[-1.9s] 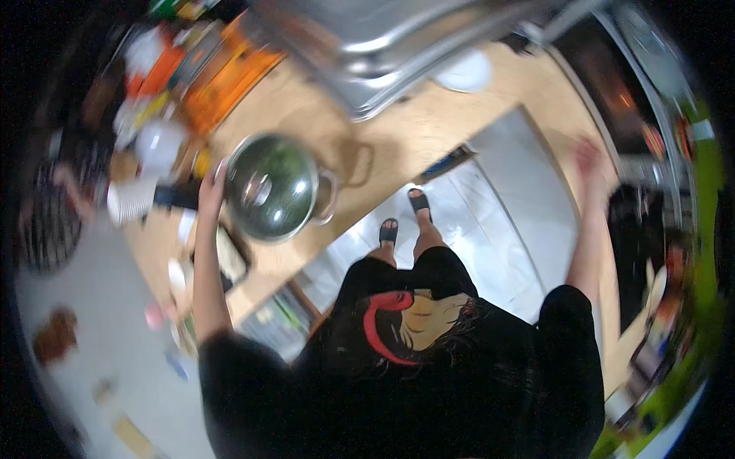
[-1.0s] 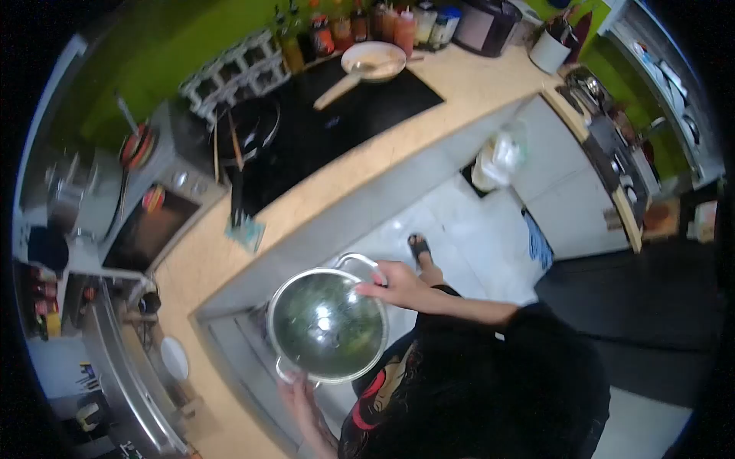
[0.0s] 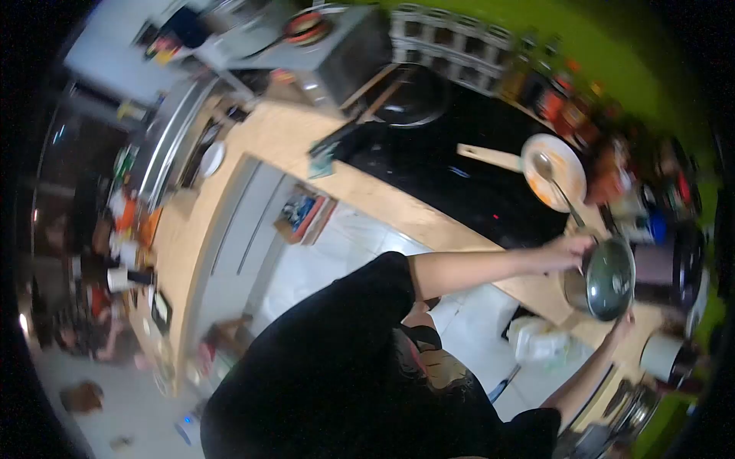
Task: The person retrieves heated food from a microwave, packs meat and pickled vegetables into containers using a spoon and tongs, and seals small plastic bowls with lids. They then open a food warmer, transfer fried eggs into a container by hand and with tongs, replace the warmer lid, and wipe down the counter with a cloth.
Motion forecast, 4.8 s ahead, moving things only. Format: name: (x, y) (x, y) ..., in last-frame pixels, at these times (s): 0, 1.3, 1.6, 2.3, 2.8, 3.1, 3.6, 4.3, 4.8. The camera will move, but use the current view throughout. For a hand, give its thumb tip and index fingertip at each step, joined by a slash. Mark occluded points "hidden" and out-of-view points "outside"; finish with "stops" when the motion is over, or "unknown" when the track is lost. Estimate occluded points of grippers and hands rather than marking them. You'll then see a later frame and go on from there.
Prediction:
steel pot with glass lid: (603, 279) hidden hidden hidden (585, 272) stops
microwave door: (281, 87) (281, 87) (281, 87) (281, 87) (281, 87) (234, 125) (221, 123) (215, 127) (215, 127)
clear plastic microwave cover with orange knob: hidden hidden hidden hidden (265, 75) (279, 75) (301, 74) (272, 142) (287, 135)
left hand: (576, 274)/(593, 254) (269, 330)/(271, 328) (278, 332)/(280, 330) (235, 216)/(236, 208) (201, 174)/(198, 162) (190, 162)/(190, 154) (181, 162)/(172, 158) (176, 214)/(172, 207) (180, 234)/(181, 229)
right hand: (630, 309)/(629, 316) (323, 102)/(321, 104) (343, 120)/(343, 120) (359, 117)/(369, 112) (282, 113)/(286, 112) (262, 80)/(288, 65) (276, 79)/(298, 75) (245, 166)/(251, 135) (197, 80)/(193, 79)

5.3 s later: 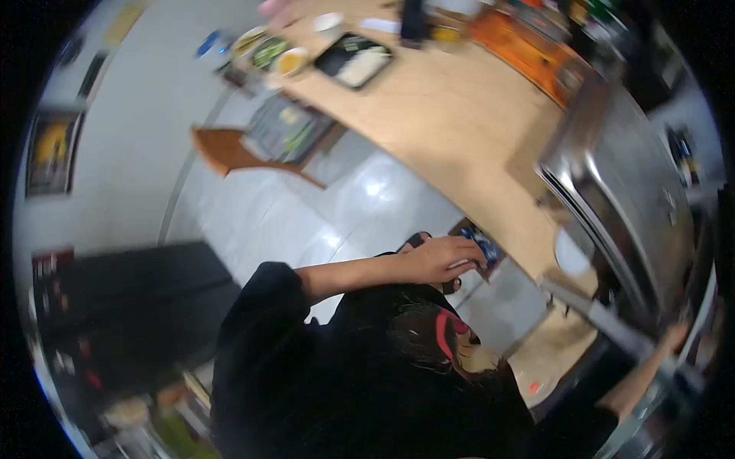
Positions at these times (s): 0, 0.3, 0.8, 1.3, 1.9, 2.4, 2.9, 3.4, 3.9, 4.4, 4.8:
grey striped cloth: hidden (664, 356) (546, 397) hidden hidden (559, 374) (412, 243) (326, 156) (357, 115) (359, 110) (355, 107)
red bowl: hidden hidden hidden hidden hidden (562, 390) (447, 265) (352, 145) (381, 108) stops
long metal spoon: hidden hidden hidden hidden hidden hidden hidden (509, 52) (530, 48) (495, 38) (425, 15)
portion of cooked meat pieces: hidden hidden hidden hidden hidden (564, 389) (447, 261) (353, 146) (383, 107) stops
left hand: (474, 269)/(484, 263) (527, 352)/(540, 354) (562, 391)/(564, 379) (609, 386)/(616, 370) (608, 382)/(614, 373) (565, 376)/(567, 374) (427, 243)/(423, 238) (331, 146)/(331, 144) (359, 110)/(357, 107) (362, 112)/(358, 108) (359, 107)/(357, 106)
right hand: (661, 298)/(672, 291) (657, 353)/(664, 360) (546, 422)/(550, 410) (496, 429)/(498, 422) (501, 436)/(501, 431) (501, 419)/(501, 413) (426, 316)/(423, 312) (403, 202)/(402, 202) (531, 78)/(546, 82) (521, 90)/(515, 90) (475, 98)/(472, 94)

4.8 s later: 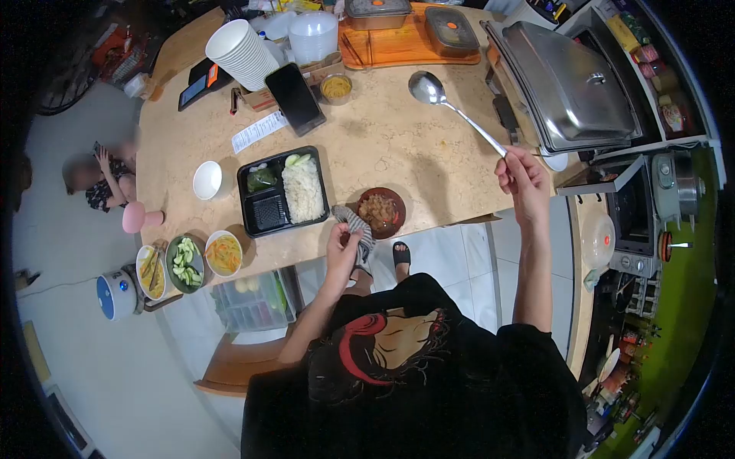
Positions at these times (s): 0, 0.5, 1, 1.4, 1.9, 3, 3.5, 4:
grey striped cloth: (356, 234) (354, 238) (292, 254) (307, 254) (333, 268) (351, 234) (355, 221) (314, 223)
red bowl: (380, 212) (377, 213) (377, 213) (377, 213) (377, 213) (377, 213) (385, 211) (345, 209)
long metal spoon: (459, 112) (425, 243) (369, 259) (370, 253) (379, 247) (389, 229) (403, 236) (367, 214)
black compartment meal tray with rice: (283, 190) (283, 190) (280, 196) (289, 197) (302, 199) stops
portion of cooked meat pieces: (378, 211) (375, 214) (375, 214) (375, 214) (375, 214) (375, 214) (383, 215) (347, 211)
left hand: (360, 230)/(355, 231) (346, 233)/(349, 232) (264, 241)/(262, 241) (280, 241)/(281, 238) (311, 250)/(317, 250) (346, 224)/(343, 220) (365, 207)/(354, 202) (317, 204)/(306, 198)
right hand: (511, 155)/(500, 150) (457, 206)/(448, 204) (414, 235)/(411, 233) (412, 247)/(408, 243) (417, 240)/(415, 236) (417, 198)/(408, 200) (411, 209)/(409, 207) (379, 169)/(370, 172)

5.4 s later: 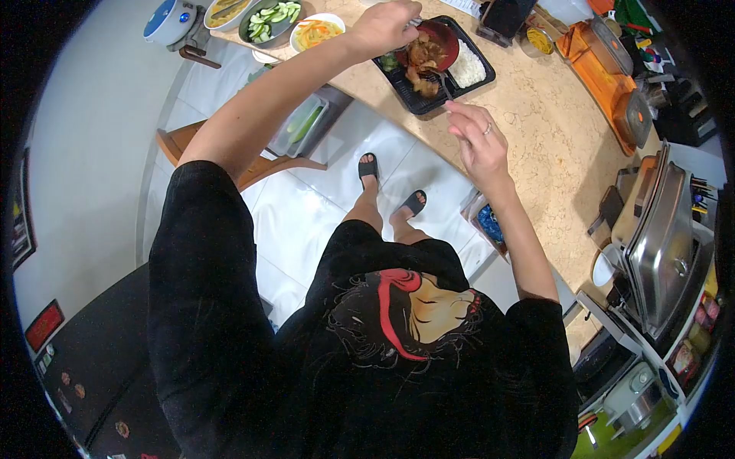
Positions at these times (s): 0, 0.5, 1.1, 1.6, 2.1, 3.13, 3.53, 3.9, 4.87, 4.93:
red bowl: (430, 47) (435, 53) (438, 52) (442, 54) (441, 48) (436, 56) (430, 57) (419, 20) hidden hidden
long metal spoon: (443, 90) (460, 55) (447, 86) (460, 63) (448, 87) (478, 94) (479, 94) (437, 103) hidden hidden
portion of cooked meat pieces: (423, 63) (430, 69) (424, 78) (428, 81) (428, 85) (424, 92) (424, 92) (424, 82) hidden hidden
left hand: (415, 25)/(412, 16) (423, 32)/(419, 21) (425, 34)/(428, 23) (427, 33)/(427, 22) (426, 31)/(427, 20) (424, 42)/(429, 29) (417, 34)/(416, 23) outside unknown
right hand: (454, 123)/(455, 115) (499, 58)/(485, 54) (461, 114)/(462, 107) (485, 74)/(477, 70) (461, 117)/(460, 112) (522, 128)/(509, 121) (529, 130)/(512, 122) (464, 126)/(457, 125) unknown

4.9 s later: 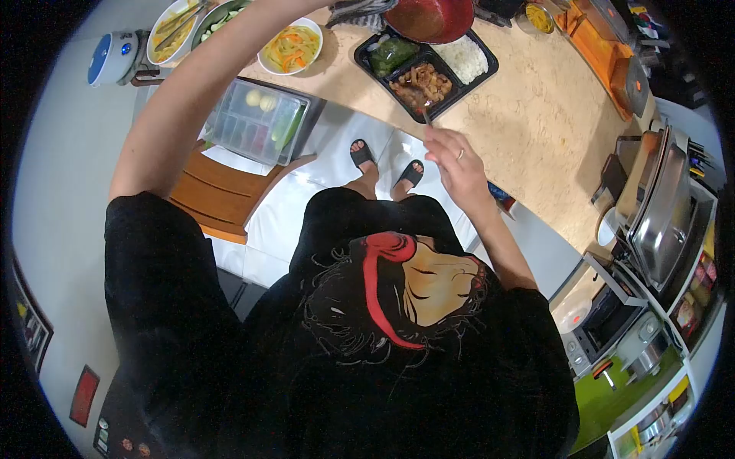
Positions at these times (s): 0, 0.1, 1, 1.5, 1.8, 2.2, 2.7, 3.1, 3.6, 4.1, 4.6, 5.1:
grey striped cloth: hidden hidden (523, 55) (566, 47) (563, 52) (547, 91) (547, 97) stops
red bowl: hidden hidden (589, 73) (602, 49) stops
long metal spoon: hidden hidden (587, 147) (619, 99) (611, 94) (600, 87) (593, 97) stops
black compartment meal tray with rice: (425, 69) (425, 69) (425, 69) (425, 69) (425, 69) (425, 69) (425, 69) (429, 62) (407, 37) outside outside outside
white paper cup: hidden hidden outside outside outside outside outside outside (264, 30) (248, 102) (379, 150) (476, 297)
portion of cooked meat pieces: hidden hidden (423, 87) (423, 87) (423, 87) (423, 87) (423, 87) (425, 93) (416, 68) outside outside outside

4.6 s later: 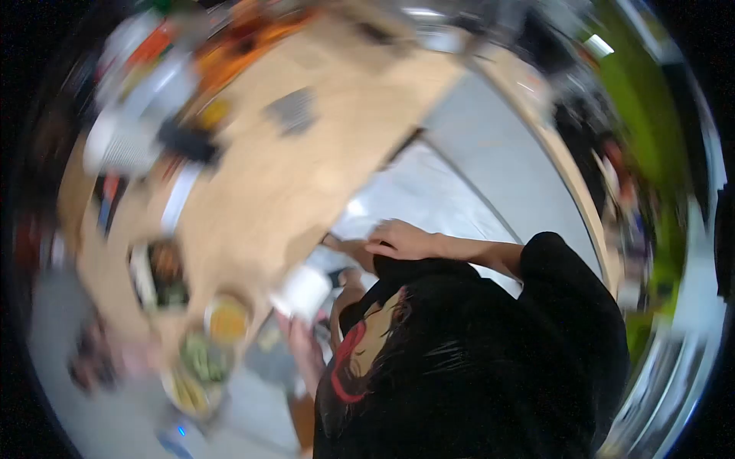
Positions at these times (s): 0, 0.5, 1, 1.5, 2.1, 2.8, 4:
microwave door: (476, 27) (476, 27) (476, 27) (476, 27) (485, 18) (536, 39) hidden
clear plastic microwave cover with orange knob: (513, 79) (513, 79) (512, 77) (505, 64) (499, 28) hidden hidden
white paper cup: (302, 294) (467, 203) (510, 169) (473, 156) (491, 59) (478, 107) (226, 287)
left hand: (301, 312)/(283, 296) (479, 210)/(469, 204) (517, 170)/(500, 163) (476, 150)/(459, 144) (497, 48)/(470, 27) (484, 117)/(467, 107) (247, 331)/(247, 329)
right hand: (379, 250)/(377, 240) (555, 144)/(554, 143) (516, 90)/(525, 72) (509, 75)/(517, 55) (508, 35)/(512, 30) (480, 103)/(471, 111) (212, 277)/(203, 272)

